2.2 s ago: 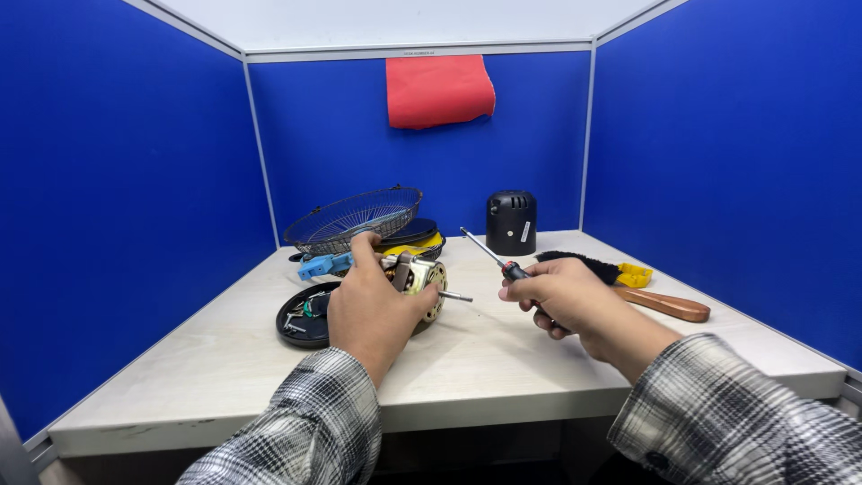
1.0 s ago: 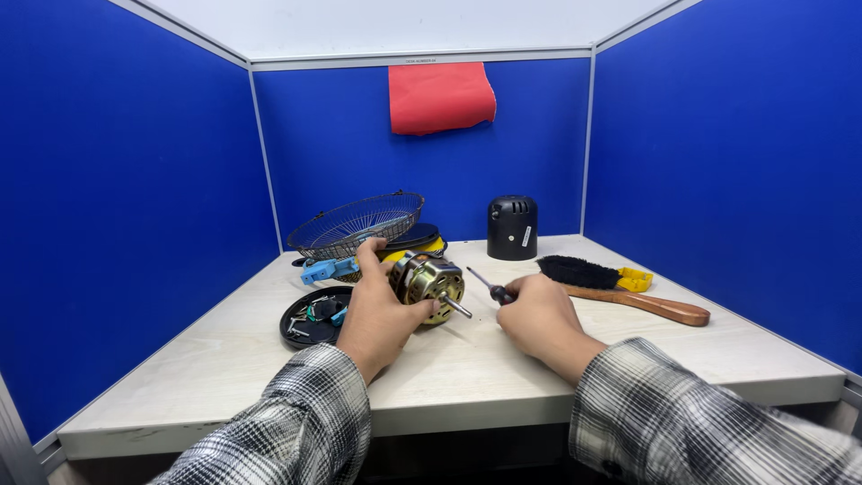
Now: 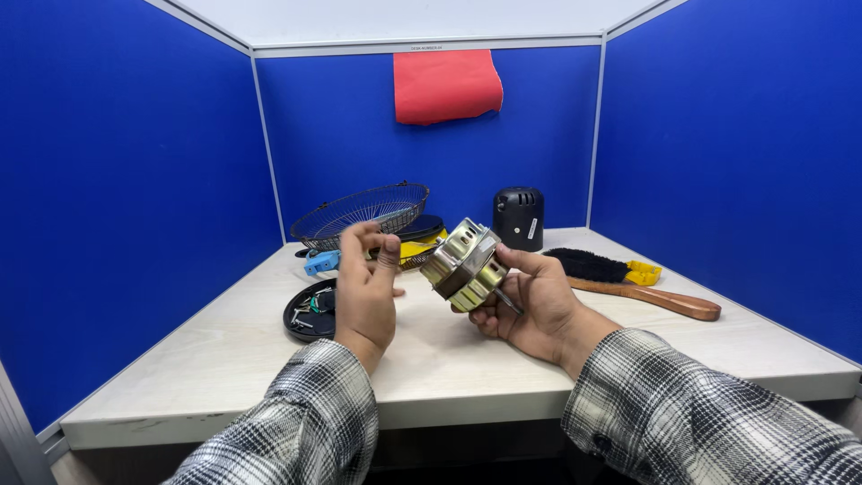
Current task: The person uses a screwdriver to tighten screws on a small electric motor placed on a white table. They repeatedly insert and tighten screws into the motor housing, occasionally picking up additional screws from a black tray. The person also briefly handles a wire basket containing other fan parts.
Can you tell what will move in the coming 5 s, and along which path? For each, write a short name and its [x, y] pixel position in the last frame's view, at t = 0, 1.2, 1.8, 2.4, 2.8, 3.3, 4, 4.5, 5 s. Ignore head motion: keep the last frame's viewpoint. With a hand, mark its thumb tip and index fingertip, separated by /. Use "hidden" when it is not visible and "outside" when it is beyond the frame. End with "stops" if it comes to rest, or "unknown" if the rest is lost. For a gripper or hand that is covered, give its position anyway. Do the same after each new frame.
brass-colored electric motor: [465, 265] [438, 276] [434, 278] [423, 287] [422, 290] [436, 291] [440, 290] [444, 282] [447, 290]
left hand: [404, 233]/[375, 220] [460, 280]/[415, 253] [431, 256]/[423, 258] [404, 238]/[424, 277] [405, 239]/[421, 287] [433, 273]/[430, 253] [461, 292]/[428, 259] [461, 316]/[428, 250] [454, 331]/[424, 254]
right hand: [501, 243]/[462, 286] [490, 271]/[484, 266] [491, 263]/[483, 277] [476, 279]/[479, 294] [477, 288]/[474, 298] [480, 291]/[481, 318] [488, 283]/[485, 305] [492, 277]/[487, 290] [482, 294]/[486, 304]

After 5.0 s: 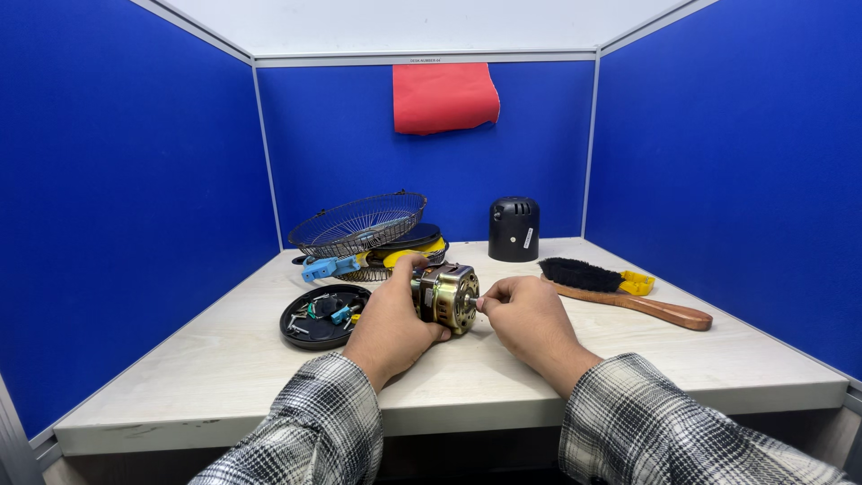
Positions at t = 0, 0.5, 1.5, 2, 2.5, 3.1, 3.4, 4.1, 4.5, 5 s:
brass-colored electric motor: [444, 296] [442, 297] [445, 298] [444, 299] [442, 299] [462, 294] [484, 290] [491, 287] stops
round black parts tray: [325, 317] [325, 317] [288, 316] [258, 319] [281, 306] stops
light blue curved plastic bracket: [329, 268] [329, 268] [329, 268] [329, 268] [329, 268] [316, 269] [306, 273] [313, 275] [332, 272] [344, 231]
black wire fan grille: [384, 267] [384, 267] [384, 267] [384, 267] [384, 267] [398, 264] [403, 275] [394, 280] stops
yellow fan blade: [407, 253] [407, 253] [407, 253] [407, 253] [407, 253] [401, 259] [409, 269] [411, 275] stops
round black fan base: [409, 234] [409, 234] [409, 234] [409, 234] [409, 234] [407, 238] [414, 244] [425, 249] stops
left hand: [451, 337]/[423, 261] [423, 329]/[415, 258] [343, 321]/[357, 304] [325, 324]/[332, 310] [369, 297]/[380, 257] [374, 300]/[376, 274] [378, 302]/[378, 282] [303, 285]/[289, 293] [333, 278]/[299, 289] [333, 234]/[333, 257]
right hand: [479, 301]/[483, 311] [475, 305]/[483, 319] [481, 303]/[486, 314] [479, 302]/[486, 313] [473, 301]/[482, 313] [493, 294]/[500, 317] [512, 286]/[517, 309] stops

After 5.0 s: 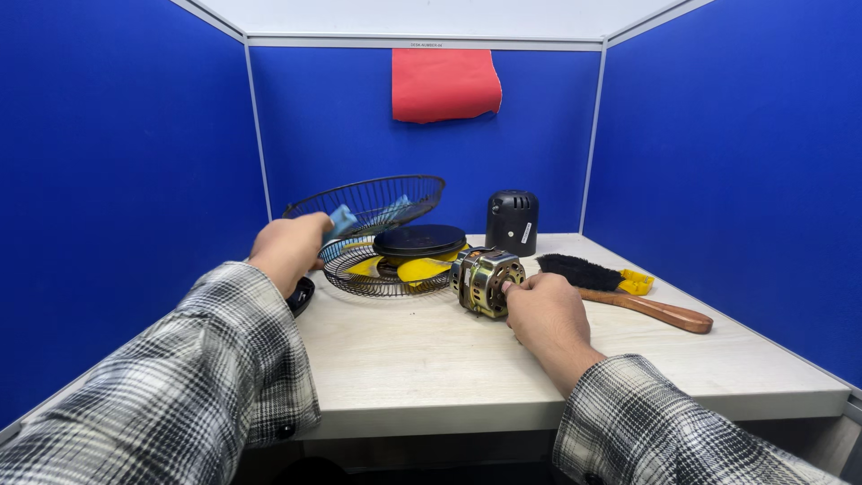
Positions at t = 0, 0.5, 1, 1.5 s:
black wire fan grille with clips: [365, 207] [354, 211] [376, 200] [393, 228]
light blue curved plastic bracket: [337, 222] [316, 212] [333, 212] [330, 242]
left hand: [326, 225]/[325, 248] [303, 210]/[305, 231] [347, 221]/[323, 222] [346, 244]/[322, 253]
right hand: [507, 287]/[510, 310] [507, 288]/[509, 311] [506, 289]/[509, 315] [470, 277]/[485, 240]

